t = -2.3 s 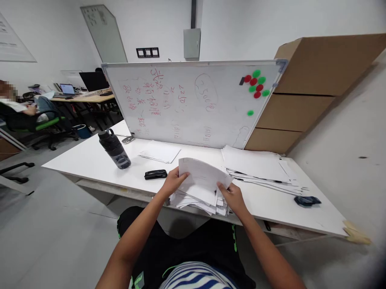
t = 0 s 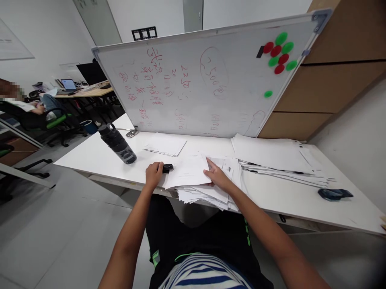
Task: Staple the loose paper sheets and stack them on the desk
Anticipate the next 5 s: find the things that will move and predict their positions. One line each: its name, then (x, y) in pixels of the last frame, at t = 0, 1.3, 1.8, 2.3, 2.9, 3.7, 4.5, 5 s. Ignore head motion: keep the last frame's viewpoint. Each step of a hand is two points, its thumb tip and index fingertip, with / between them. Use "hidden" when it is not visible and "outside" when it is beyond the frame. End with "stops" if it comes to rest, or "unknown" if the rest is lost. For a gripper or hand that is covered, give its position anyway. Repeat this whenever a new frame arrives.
set of white paper sheets: (188, 172) (185, 172) (183, 173) (184, 173) (187, 174) (185, 174) (184, 177) (198, 158)
left hand: (162, 163)/(164, 166) (159, 159)/(161, 165) (164, 160)/(163, 165) (175, 153)/(172, 157) (178, 157)/(175, 158) (176, 155)/(174, 156) (151, 162)/(156, 165) (151, 162)/(156, 165)
right hand: (203, 171)/(206, 158) (200, 170)/(197, 163) (196, 171)/(194, 170) (195, 169)/(195, 172) (197, 171)/(194, 170) (195, 171)/(194, 175) (197, 172)/(195, 178) (215, 162)/(216, 170)

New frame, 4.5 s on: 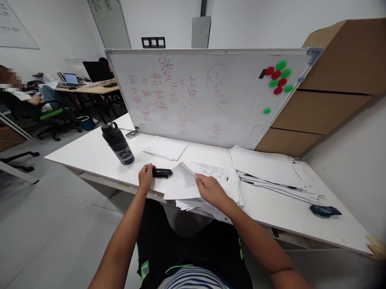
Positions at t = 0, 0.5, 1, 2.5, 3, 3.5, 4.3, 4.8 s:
set of white paper sheets: (183, 182) (198, 164) (203, 180) stops
left hand: (151, 163)/(155, 168) (151, 164)/(155, 168) (155, 165)/(157, 168) (176, 159)/(172, 155) (177, 157)/(173, 155) (176, 156)/(173, 155) (176, 155)/(173, 155) (181, 154)/(173, 151)
right hand: (198, 178)/(195, 184) (217, 170)/(217, 177) (235, 183)/(247, 175) (241, 184)/(245, 177) stops

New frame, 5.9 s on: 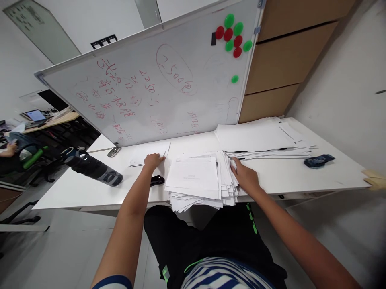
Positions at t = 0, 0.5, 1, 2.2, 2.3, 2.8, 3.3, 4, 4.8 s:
set of white paper sheets: (151, 153) (151, 153) (150, 154) (152, 152) (151, 152) (151, 152) (152, 151) (187, 164) (219, 187)
left hand: (165, 157)/(159, 159) (164, 157)/(159, 158) (164, 158)/(163, 154) (164, 161)/(163, 161) (164, 162)/(164, 161) (164, 161)/(164, 162) (162, 160)/(162, 160) (203, 180)/(205, 179) (186, 176)/(179, 168)
right hand: (232, 166)/(234, 158) (232, 166)/(234, 158) (232, 166)/(234, 158) (232, 166)/(234, 158) (232, 166)/(234, 158) (232, 166)/(233, 158) (232, 166)/(233, 158) (238, 173)/(229, 165) (240, 185)/(236, 180)

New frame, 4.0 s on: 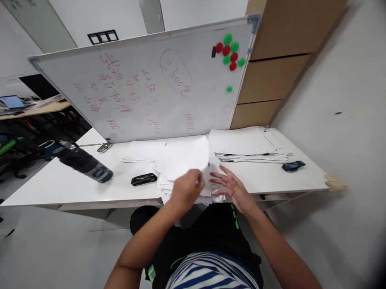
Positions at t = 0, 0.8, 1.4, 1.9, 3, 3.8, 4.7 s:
set of white paper sheets: (184, 159) (211, 183) (215, 186) (199, 165) (194, 186) (165, 166) (166, 172)
small white paper slip: hidden (181, 167) (137, 146) (125, 164) stops
left hand: (196, 176)/(199, 176) (179, 174)/(172, 166) (136, 147)/(124, 145) (179, 171)/(181, 162) (176, 188)/(175, 185) (145, 179)/(143, 176) (147, 177)/(141, 177)
right hand: (228, 171)/(220, 165) (228, 184)/(225, 179) (232, 189)/(229, 185) (218, 167)/(216, 163) (212, 188)/(208, 186) (180, 163)/(183, 166) (178, 166)/(177, 168)

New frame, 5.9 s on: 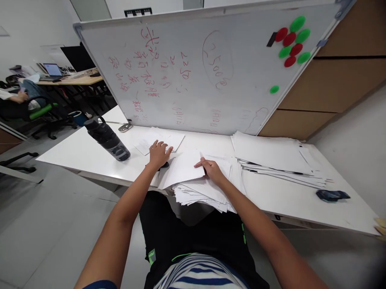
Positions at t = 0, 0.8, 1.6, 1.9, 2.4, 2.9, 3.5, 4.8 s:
set of white paper sheets: (183, 169) (182, 167) (183, 166) (182, 168) (180, 168) (200, 166) (205, 172) (205, 172)
small white paper slip: (144, 147) (144, 147) (144, 147) (144, 147) (144, 147) (144, 147) (144, 147) (156, 143)
left hand: (171, 149)/(169, 147) (173, 151)/(170, 151) (173, 151)/(170, 153) (155, 144)/(160, 146) (156, 154)/(158, 159) (155, 153)/(157, 160) (157, 154)/(158, 161) (149, 153)/(149, 147)
right hand: (201, 157)/(195, 167) (200, 160)/(194, 168) (199, 160)/(194, 167) (197, 163)/(194, 168) (197, 166)/(198, 154) (222, 167)/(225, 153) (231, 173)/(233, 167) (244, 171)/(248, 164)

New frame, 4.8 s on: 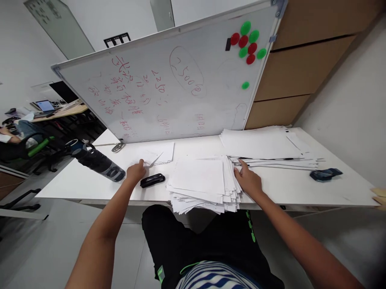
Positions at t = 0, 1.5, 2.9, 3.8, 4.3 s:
white paper sheets with faint print: (159, 152) (155, 151) (157, 142) (179, 159) (183, 173)
left hand: (143, 169)/(143, 163) (163, 158)/(162, 158) (154, 147)/(151, 148) (166, 156)/(160, 143) (175, 172)/(176, 164)
right hand: (236, 169)/(240, 161) (236, 168)/(239, 160) (236, 168)/(239, 161) (216, 155)/(212, 136) (200, 161)/(202, 167)

